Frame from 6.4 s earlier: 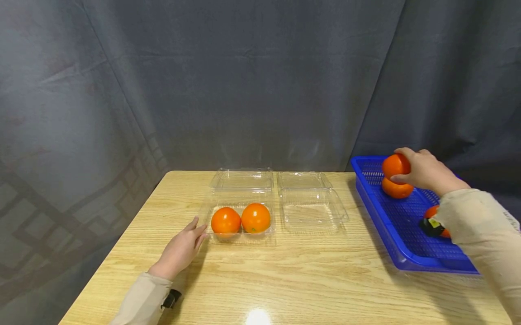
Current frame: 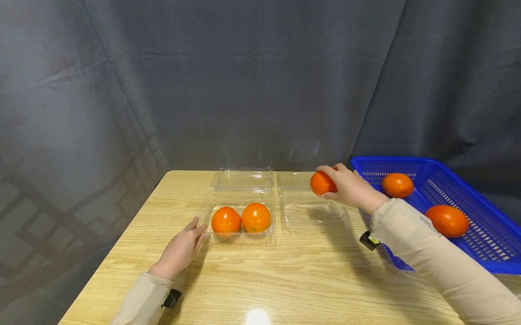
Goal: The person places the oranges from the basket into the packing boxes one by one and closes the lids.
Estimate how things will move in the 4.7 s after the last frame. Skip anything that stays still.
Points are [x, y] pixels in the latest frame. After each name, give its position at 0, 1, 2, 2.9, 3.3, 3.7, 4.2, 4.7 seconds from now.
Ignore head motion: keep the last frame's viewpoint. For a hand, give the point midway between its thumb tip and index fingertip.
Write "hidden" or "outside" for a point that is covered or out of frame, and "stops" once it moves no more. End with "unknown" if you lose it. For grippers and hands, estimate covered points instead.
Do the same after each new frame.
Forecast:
orange: [323, 183] [314, 187] [304, 188] [296, 190] [293, 190] [290, 191] [285, 190] [280, 190]
right hand: [324, 184] [314, 187] [304, 189] [295, 190] [292, 190] [289, 191] [283, 191] [278, 191]

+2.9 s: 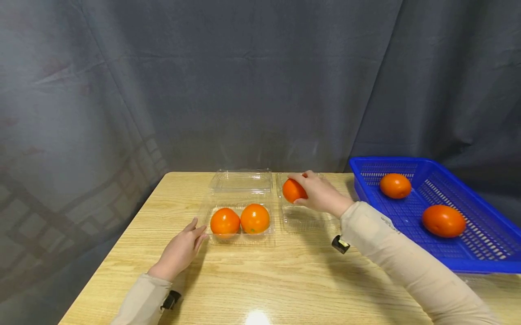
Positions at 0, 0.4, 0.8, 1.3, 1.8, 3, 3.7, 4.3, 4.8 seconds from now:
orange: [295, 190] [291, 190] [289, 191] [284, 191] [279, 191] [269, 190] [263, 190] [255, 190] [251, 192]
right hand: [294, 191] [291, 191] [288, 192] [282, 192] [277, 192] [267, 190] [260, 190] [252, 190] [248, 192]

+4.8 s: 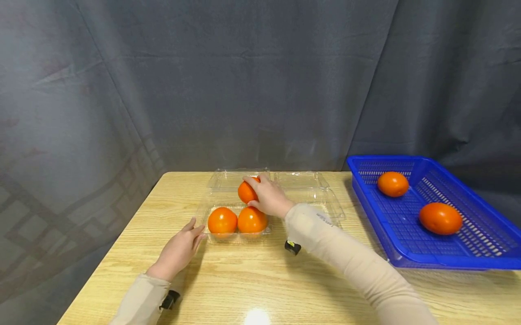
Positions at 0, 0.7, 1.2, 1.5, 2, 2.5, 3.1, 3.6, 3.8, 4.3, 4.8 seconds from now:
orange: [249, 191] [244, 192] [241, 193] [238, 194] [237, 195] [235, 200] [234, 202] stops
right hand: [246, 192] [241, 193] [237, 194] [234, 195] [233, 196] [232, 201] [231, 202] [231, 205] [231, 205] [232, 204] [238, 199]

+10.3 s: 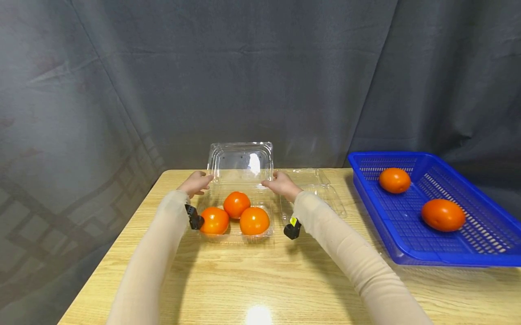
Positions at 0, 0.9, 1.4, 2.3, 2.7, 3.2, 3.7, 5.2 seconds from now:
left hand: [211, 175] [208, 174] [208, 168] [203, 153] [200, 150] [199, 146] [196, 147] [193, 152]
right hand: [271, 179] [271, 175] [271, 170] [272, 160] [273, 154] [273, 152] [273, 153] [273, 158]

